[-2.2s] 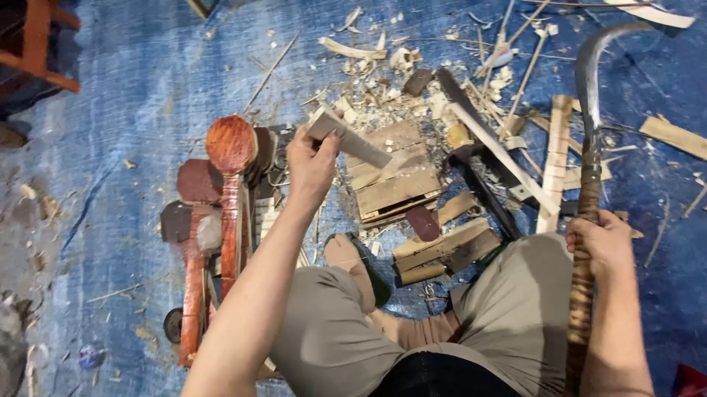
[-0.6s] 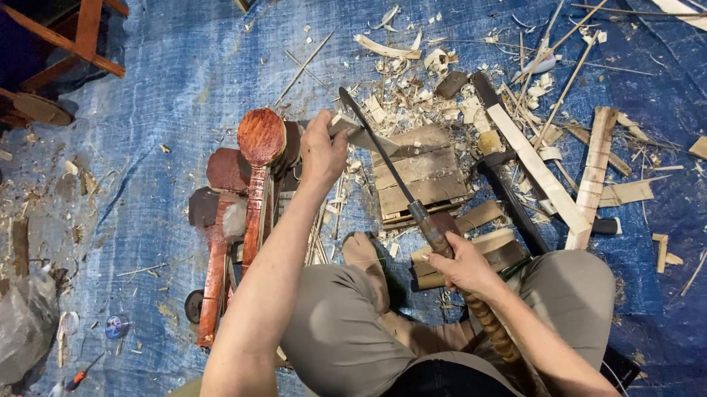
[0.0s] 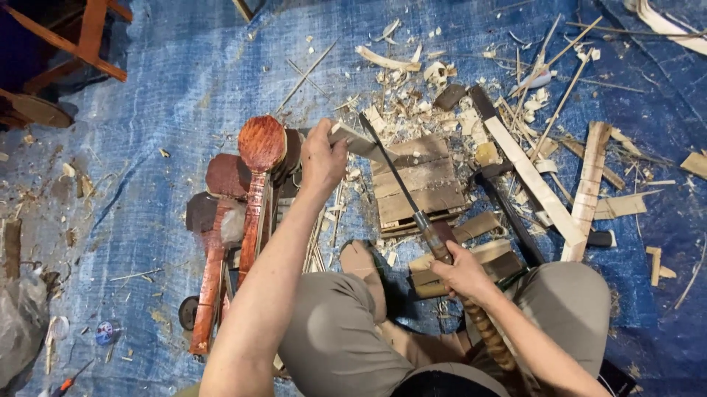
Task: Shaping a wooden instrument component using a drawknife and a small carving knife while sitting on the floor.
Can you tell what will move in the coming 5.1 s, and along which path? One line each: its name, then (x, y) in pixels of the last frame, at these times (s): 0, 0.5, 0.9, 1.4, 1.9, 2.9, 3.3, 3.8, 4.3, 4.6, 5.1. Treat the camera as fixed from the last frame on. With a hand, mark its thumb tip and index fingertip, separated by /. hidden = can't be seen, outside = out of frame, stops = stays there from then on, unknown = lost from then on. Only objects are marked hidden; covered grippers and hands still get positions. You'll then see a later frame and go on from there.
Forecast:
pale flat wooden slat: (361, 144) (361, 144) (363, 142) (359, 146) (360, 145) (364, 136) (364, 134) (364, 128) (359, 135) stops
left hand: (347, 139)/(339, 133) (350, 139)/(342, 133) (347, 138)/(339, 132) (343, 142)/(337, 134) (345, 140)/(337, 131) (350, 129)/(344, 121) (344, 123)/(339, 119) (342, 118)/(331, 102) (341, 127)/(334, 122) (348, 128)/(342, 120) (350, 131)/(342, 122)
right hand: (433, 264)/(443, 247) (432, 273)/(432, 263) (434, 275)/(433, 261) (435, 270)/(433, 263) (434, 273)/(433, 264) (438, 267)/(440, 261) (437, 261)/(440, 256) (437, 264)/(436, 258) (442, 259)/(439, 251) (437, 262)/(435, 255) (442, 259)/(444, 254)

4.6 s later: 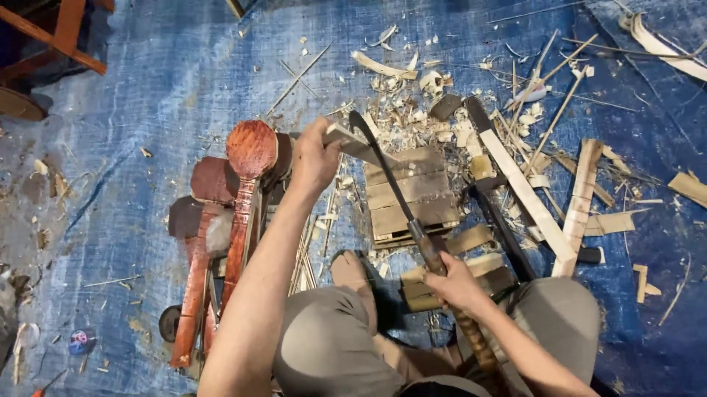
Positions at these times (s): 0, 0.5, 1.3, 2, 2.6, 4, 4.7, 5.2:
pale flat wooden slat: (358, 147) (357, 150) (356, 149) (363, 154) (364, 148) (390, 200) (431, 133) (446, 116)
long-handled curved knife: (421, 235) (429, 239) (428, 238) (427, 237) (421, 242) (448, 279) stops
left hand: (344, 141)/(339, 133) (347, 144)/(339, 135) (343, 141)/(340, 137) (351, 144)/(343, 136) (349, 141)/(339, 125) (331, 110)/(332, 109) (410, 181)/(408, 170) (411, 194)/(424, 160)
right hand: (429, 278)/(427, 271) (433, 275)/(436, 269) (435, 275)/(433, 268) (434, 275)/(433, 270) (430, 288)/(428, 278) (434, 302)/(429, 278) (428, 258)/(427, 243) (438, 223)/(433, 210)

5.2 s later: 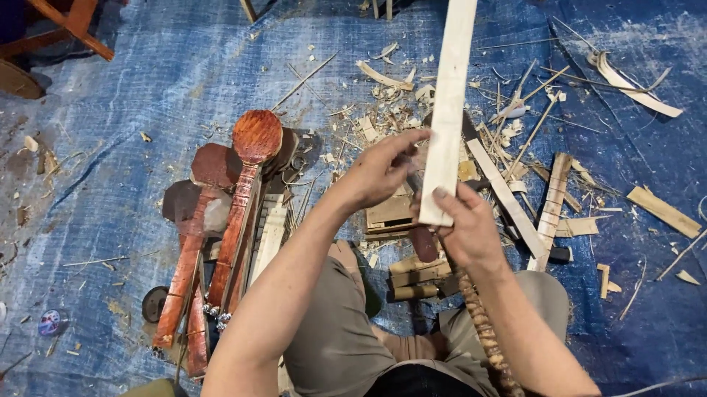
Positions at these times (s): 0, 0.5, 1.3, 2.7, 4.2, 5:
pale flat wooden slat: (450, 99) (409, 166) (359, 131) (366, 129) (359, 133) (362, 128)
long-handled curved knife: (444, 237) (443, 228) (435, 229) (409, 226) (414, 230) (409, 225)
left hand: (414, 163)/(428, 135) (402, 169)/(413, 144) (348, 116)/(341, 109) (351, 114)/(346, 110) (347, 116)/(342, 114) (352, 113)/(347, 110)
right hand: (435, 190)/(431, 182) (450, 183)/(435, 190) (430, 252)/(434, 251) (410, 261)/(412, 256) (411, 257)/(414, 253) (403, 258)/(408, 254)

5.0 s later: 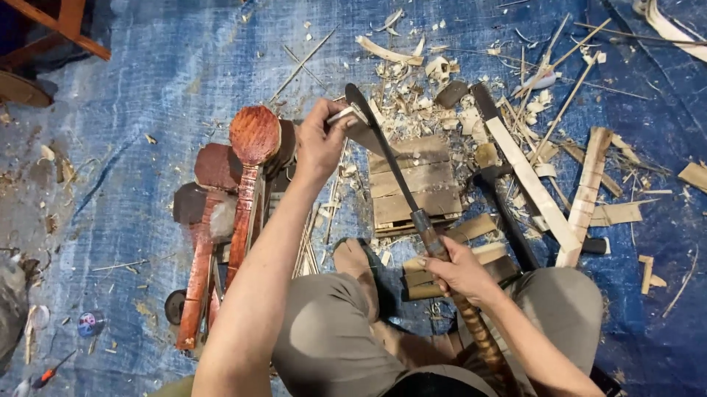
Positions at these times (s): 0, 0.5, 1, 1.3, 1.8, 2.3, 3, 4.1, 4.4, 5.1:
right hand: (421, 264)/(427, 258) (426, 257)/(428, 251) (427, 256)/(427, 249) (427, 256)/(427, 250) (428, 256)/(427, 248) (426, 260)/(426, 253) (424, 256)/(425, 251) (428, 251)/(426, 244) (425, 253)/(428, 249) (428, 254)/(428, 250)

